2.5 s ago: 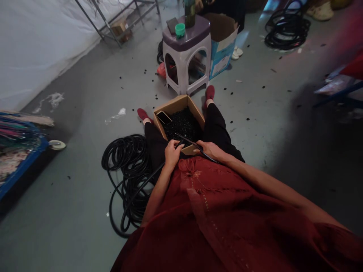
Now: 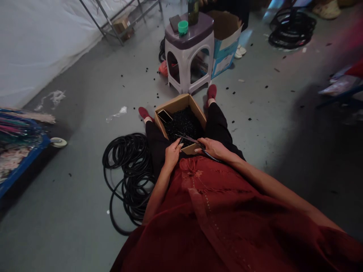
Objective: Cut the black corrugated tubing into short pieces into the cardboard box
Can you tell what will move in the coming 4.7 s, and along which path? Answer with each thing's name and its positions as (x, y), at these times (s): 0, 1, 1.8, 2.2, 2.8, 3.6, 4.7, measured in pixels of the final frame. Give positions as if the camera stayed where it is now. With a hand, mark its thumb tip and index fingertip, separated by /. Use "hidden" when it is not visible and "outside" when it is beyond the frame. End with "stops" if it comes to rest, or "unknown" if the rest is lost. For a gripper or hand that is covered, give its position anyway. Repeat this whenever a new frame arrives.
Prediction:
left hand: (181, 144)/(182, 138) (185, 145)/(185, 139) (185, 144)/(185, 150) (185, 144)/(185, 150) (183, 143)/(184, 139) (184, 144)/(185, 141) (178, 143)/(177, 139)

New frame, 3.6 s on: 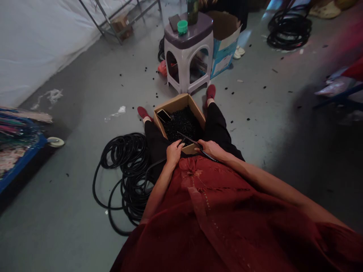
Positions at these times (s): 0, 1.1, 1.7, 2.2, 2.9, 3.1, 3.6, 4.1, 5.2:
left hand: (183, 144)/(184, 140) (177, 143)/(176, 138) (178, 141)/(177, 138) (179, 142)/(180, 138) (181, 144)/(183, 139) (182, 144)/(183, 139) (182, 144)/(183, 140) (179, 143)/(179, 138) (180, 143)/(180, 139)
right hand: (196, 150)/(198, 147) (196, 148)/(198, 144) (196, 149)/(195, 141) (195, 147)/(194, 140) (194, 149)/(192, 143) (195, 149)/(195, 146) stops

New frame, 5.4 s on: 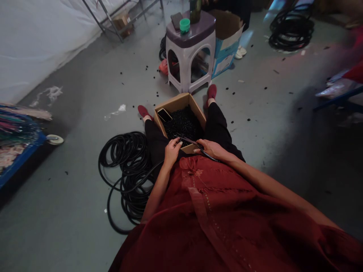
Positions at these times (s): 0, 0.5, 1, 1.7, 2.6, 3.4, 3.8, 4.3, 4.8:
left hand: (181, 143)/(181, 138) (180, 143)/(182, 138) (180, 143)/(182, 138) (181, 143)/(183, 138) (183, 144)/(185, 140) (183, 143)/(185, 150) (183, 144)/(184, 143) (182, 141)/(182, 139) (183, 142)/(182, 140)

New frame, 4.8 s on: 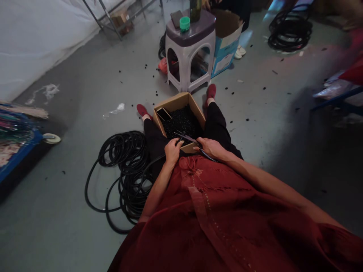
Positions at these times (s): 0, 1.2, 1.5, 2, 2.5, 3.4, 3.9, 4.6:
left hand: (182, 141)/(182, 140) (176, 141)/(174, 135) (174, 140)/(173, 135) (175, 140)/(174, 135) (177, 141)/(177, 135) (179, 142)/(178, 136) (178, 143)/(178, 138) (180, 143)/(181, 138)

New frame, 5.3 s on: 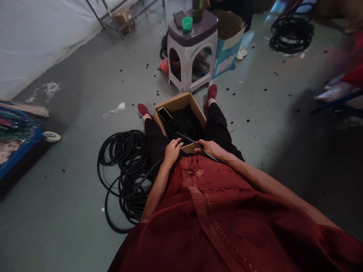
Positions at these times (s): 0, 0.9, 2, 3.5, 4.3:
left hand: (182, 143)/(183, 139) (184, 142)/(184, 138) (182, 141)/(185, 146) (182, 138)/(183, 135) (183, 138)/(181, 136)

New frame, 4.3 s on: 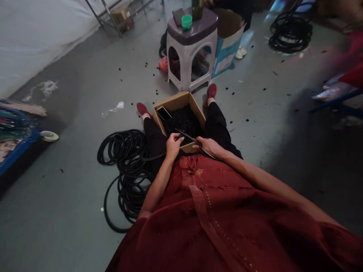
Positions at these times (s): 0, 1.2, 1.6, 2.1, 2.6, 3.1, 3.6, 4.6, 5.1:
black-handled scissors: (196, 141) (195, 138) (194, 139) (194, 138) (194, 138) (195, 137) (192, 128) (193, 120) (179, 127)
coiled black corrugated tubing: (128, 172) (127, 172) (127, 172) (128, 172) (127, 172) (127, 172) (129, 163) (140, 146) (125, 158)
left hand: (183, 138)/(180, 135) (182, 135)/(180, 133) (181, 135)/(180, 133) (183, 136)/(181, 134) (182, 136)/(181, 134) (181, 139)/(182, 133) (181, 143)/(185, 132) (182, 138)/(182, 135) (175, 147)/(177, 144)
right hand: (194, 147)/(197, 145) (191, 144)/(194, 144) (191, 144)/(192, 144) (191, 143)/(194, 144) (190, 142)/(194, 143) (191, 142)/(193, 142) (186, 134)/(189, 133) (189, 124)/(189, 124) (176, 133)/(178, 130)

